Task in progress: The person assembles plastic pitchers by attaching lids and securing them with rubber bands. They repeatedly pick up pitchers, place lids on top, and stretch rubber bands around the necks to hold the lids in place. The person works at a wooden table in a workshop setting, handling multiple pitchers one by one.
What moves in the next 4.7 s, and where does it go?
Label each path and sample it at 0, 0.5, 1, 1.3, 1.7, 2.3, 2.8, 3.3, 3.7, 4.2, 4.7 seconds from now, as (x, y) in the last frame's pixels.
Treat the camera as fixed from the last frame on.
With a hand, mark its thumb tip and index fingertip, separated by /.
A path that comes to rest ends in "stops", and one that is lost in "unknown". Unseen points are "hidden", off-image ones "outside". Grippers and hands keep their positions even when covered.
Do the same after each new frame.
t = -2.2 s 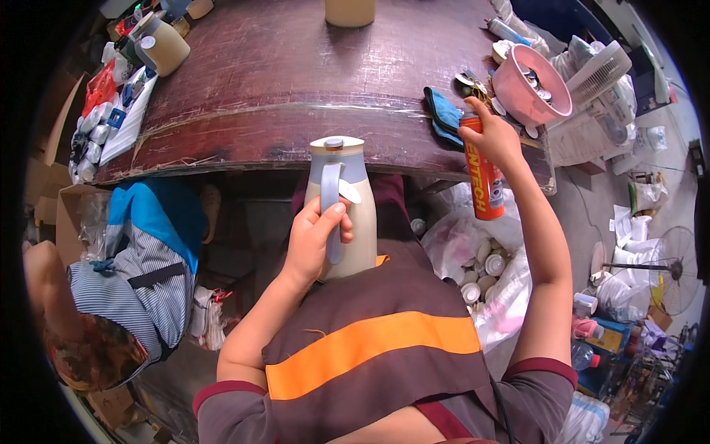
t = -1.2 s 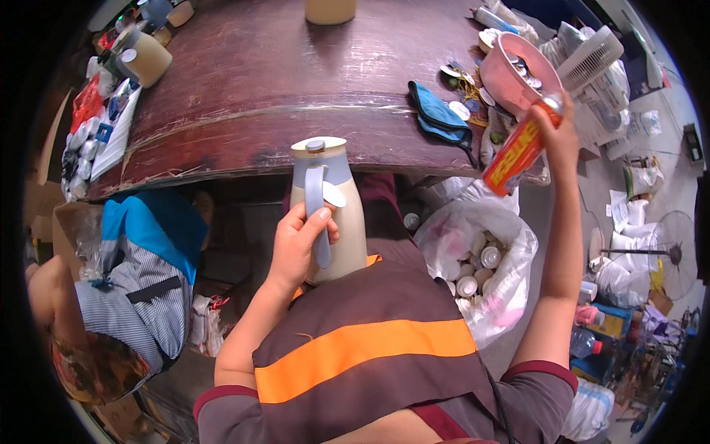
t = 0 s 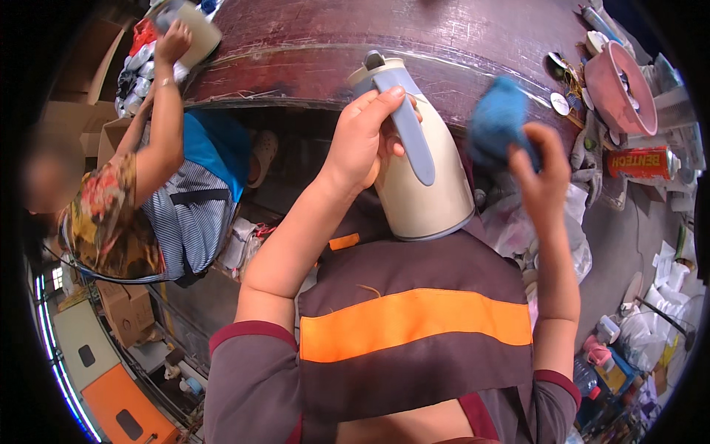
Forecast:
beige pitcher with gray handle: (417, 155) (401, 160) (398, 164) (401, 165) (401, 164) (304, 62) (223, 13) stops
blue cloth: (499, 124) (438, 160) (428, 149) (466, 161) (478, 139) (535, 91) stops
beige pitcher with gray handle: outside outside outside outside outside outside outside outside outside (433, 190) (439, 201)
left hand: (397, 84)/(415, 102) (405, 111)/(417, 126) (396, 108)/(409, 121) (378, 102)/(393, 113) (376, 104)/(391, 116) (320, 87)/(323, 65) (270, 59)/(266, 60) (303, 70)/(302, 70) (302, 67)/(300, 69) (428, 114)/(435, 106) (444, 173)/(447, 153)
right hand: (515, 150)/(522, 133) (430, 206)/(432, 191) (428, 200)/(428, 184) (482, 189)/(484, 176) (492, 161)/(492, 147) (530, 121)/(550, 105) (500, 112)/(508, 97) outside outside (541, 173)/(544, 169) (509, 290)/(510, 295)

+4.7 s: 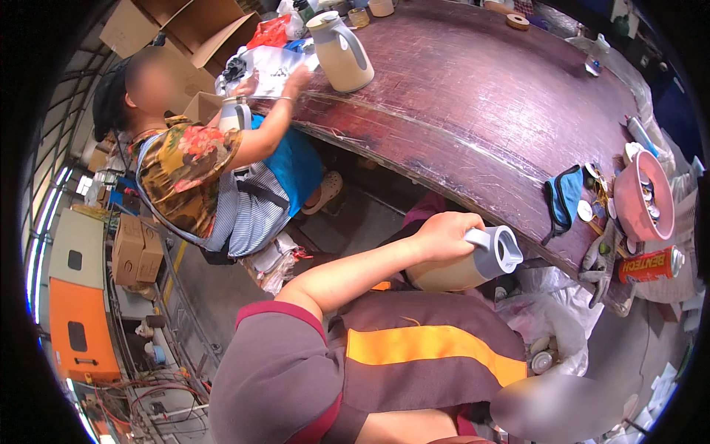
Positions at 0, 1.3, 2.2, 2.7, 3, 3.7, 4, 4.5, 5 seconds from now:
beige pitcher with gray handle: (460, 261) (426, 252) (399, 243) (379, 236) (386, 247) (391, 250) (402, 255) (401, 237) (398, 250)
white pitcher lid: hidden hidden (492, 252) (442, 239) (389, 263) (426, 255) (414, 268) (468, 235) (383, 255)
left hand: (472, 245)/(479, 231) (459, 243)/(464, 230) (445, 272)/(452, 259) (419, 243)/(430, 231) (444, 216)/(445, 209) (438, 215)/(439, 215) (452, 218)/(452, 218) (440, 263)/(445, 248) (462, 217)/(457, 221)
right hand: (502, 386)/(502, 391) (506, 387)/(508, 394) (519, 259)/(529, 240) (446, 259)/(460, 214) (418, 289)/(394, 255) (438, 280)/(436, 234) (432, 293)/(418, 254) (465, 245)/(483, 212) (389, 307)/(373, 271)

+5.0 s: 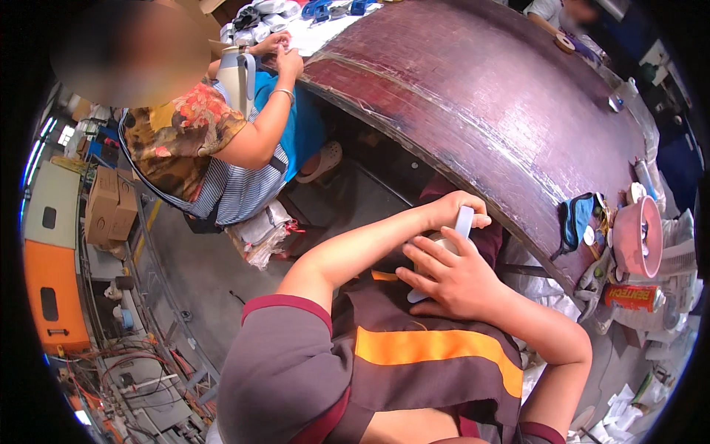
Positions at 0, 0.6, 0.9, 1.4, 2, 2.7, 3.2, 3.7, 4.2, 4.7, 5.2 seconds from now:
beige pitcher with gray handle: (435, 253) (433, 254) (430, 257) (472, 251) (498, 237) (486, 237) (493, 233) (493, 233) (487, 244) (485, 236) (479, 242)
white pitcher lid: (442, 266) (479, 257) (471, 256) (518, 241) (533, 203) (520, 205) (524, 205) (524, 205) (522, 218) (518, 205) (515, 223)
round tag with elastic band: hidden hidden hidden (592, 236) (596, 234) (554, 225) (487, 213) (491, 244) (520, 262) (519, 258) (508, 249)
left hand: (487, 223)/(480, 225) (473, 202)/(464, 203) (470, 201)/(463, 199) (474, 256)/(470, 246) (490, 234)/(489, 241) (477, 241)/(478, 241) (467, 209)/(466, 206) (472, 250)/(482, 239) (474, 245)/(468, 240) (464, 234)/(472, 219) (445, 226)/(469, 218)
right hand: (416, 310)/(405, 271) (444, 296)/(456, 246) (436, 295)/(446, 247) (493, 255)/(502, 212) (600, 237)/(600, 237) (491, 247)/(491, 239) (511, 263)/(504, 251) (463, 262)/(478, 253) (505, 264)/(511, 273) (515, 261)/(516, 267) (508, 253)/(506, 258)

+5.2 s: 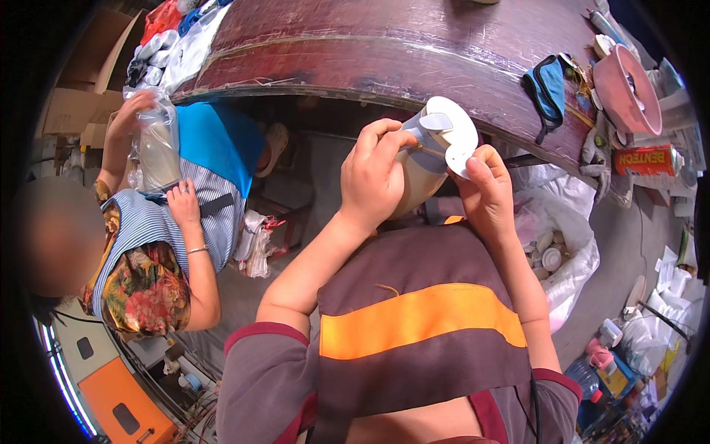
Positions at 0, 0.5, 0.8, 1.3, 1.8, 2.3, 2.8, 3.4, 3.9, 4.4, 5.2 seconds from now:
beige pitcher with gray handle: (422, 164) (418, 164) (412, 166) (411, 170) (408, 175) (403, 184) (400, 177) (245, 30) (243, 41) stops
white pitcher lid: (450, 122) (437, 120) (427, 121) (432, 129) (430, 138) (457, 164) (444, 156) (213, 2) (194, 11) stops
round tag with elastic band: (459, 160) (459, 162) (446, 160) (436, 175) (474, 161) (480, 221) (474, 183) (250, 8) hidden hidden hidden
beige pitcher with gray handle: outside outside outside outside outside outside outside outside outside (464, 164) (461, 177)
left hand: (388, 159)/(409, 138) (414, 158)/(413, 144) (407, 157)/(404, 147) (401, 162)/(398, 154) (413, 172)/(398, 152) (463, 236)/(463, 226) (457, 231)/(455, 217) (288, 37)/(285, 38) (338, 80)/(327, 64) (439, 106)/(431, 112) (450, 154)/(448, 148)
right hand: (475, 159)/(477, 165) (475, 165)/(478, 168) (454, 165)/(463, 171) (431, 185)/(443, 187) (472, 166)/(484, 170) (484, 169)/(483, 160) (481, 114)/(468, 98) (491, 1)/outside outside (535, 246)/(534, 249) (508, 282)/(510, 278)

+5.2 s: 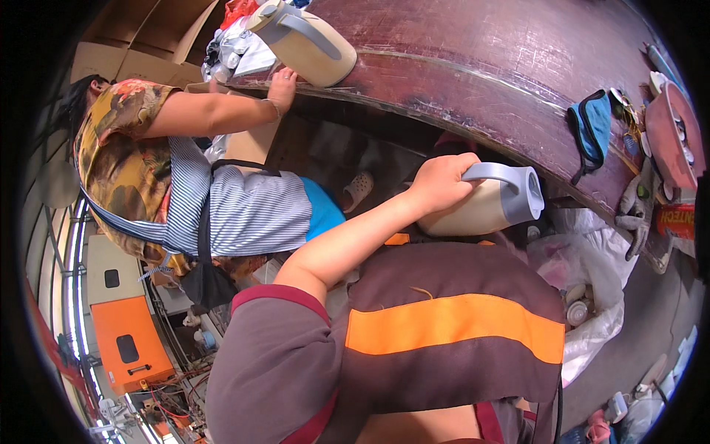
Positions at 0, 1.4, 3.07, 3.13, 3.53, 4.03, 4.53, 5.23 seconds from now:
beige pitcher with gray handle: (479, 202) (457, 196) (428, 182) (432, 181) (435, 180) (431, 197) (478, 153) (469, 156)
white pitcher lid: hidden (520, 189) (475, 176) (484, 171) (482, 165) (473, 202) (498, 101) (481, 114)
left hand: (478, 180)/(478, 173) (445, 195)/(454, 183) (436, 172)/(442, 158) (449, 182)/(452, 163) (444, 167)/(450, 156) (427, 191)/(437, 182) (467, 177)/(470, 172) (462, 182)/(469, 185)
right hand: (529, 326)/(533, 322) (532, 191)/(538, 175) (470, 192)/(488, 145) (477, 185)/(501, 142) (476, 212)/(501, 163) (444, 246)/(452, 182) (580, 99)/(583, 91) (651, 113)/(655, 115)

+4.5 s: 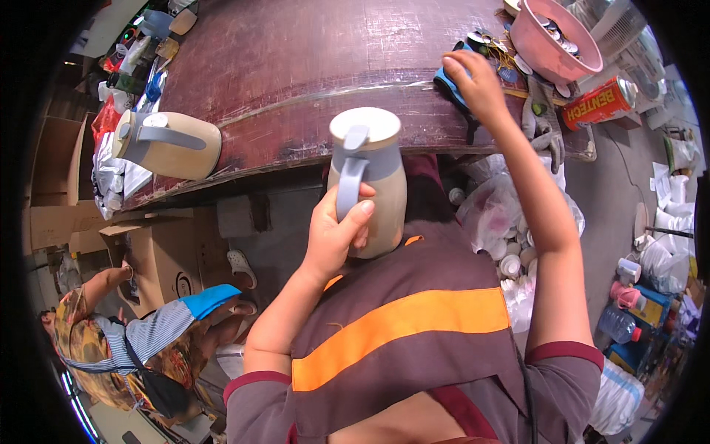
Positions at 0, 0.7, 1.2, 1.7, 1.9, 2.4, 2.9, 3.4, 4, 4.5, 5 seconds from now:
beige pitcher with gray handle: (368, 186) (362, 188) (363, 207) (353, 206) (353, 206) (364, 206) (317, 222) (182, 172) (161, 107) stops
white pitcher lid: (365, 127) (354, 142) (375, 158) (372, 162) (372, 162) (378, 167) (300, 166) (137, 155) (127, 93) stops
round tag with elastic band: hidden (522, 35) (379, 216) (326, 209) (356, 222) (420, 182) (295, 216) (178, 187) (151, 104) stops
left hand: (371, 205)/(372, 197) (369, 209)/(377, 205) (352, 202)/(358, 187) (328, 202)/(328, 198) (363, 227)/(363, 219) (372, 225)/(370, 217) (303, 236)/(297, 226) (179, 189)/(174, 194) (248, 126)/(230, 120) (252, 123)/(238, 117) (255, 120)/(242, 114)
right hand: (444, 65)/(444, 55) (519, 34)/(522, 33) (394, 196)/(394, 188) (408, 220)/(396, 221) (390, 231)/(374, 200) (427, 190)/(438, 188) (406, 222)/(409, 214) (392, 246)/(391, 240) (403, 196)/(404, 183) (415, 117)/(419, 119) (415, 115)/(419, 118)

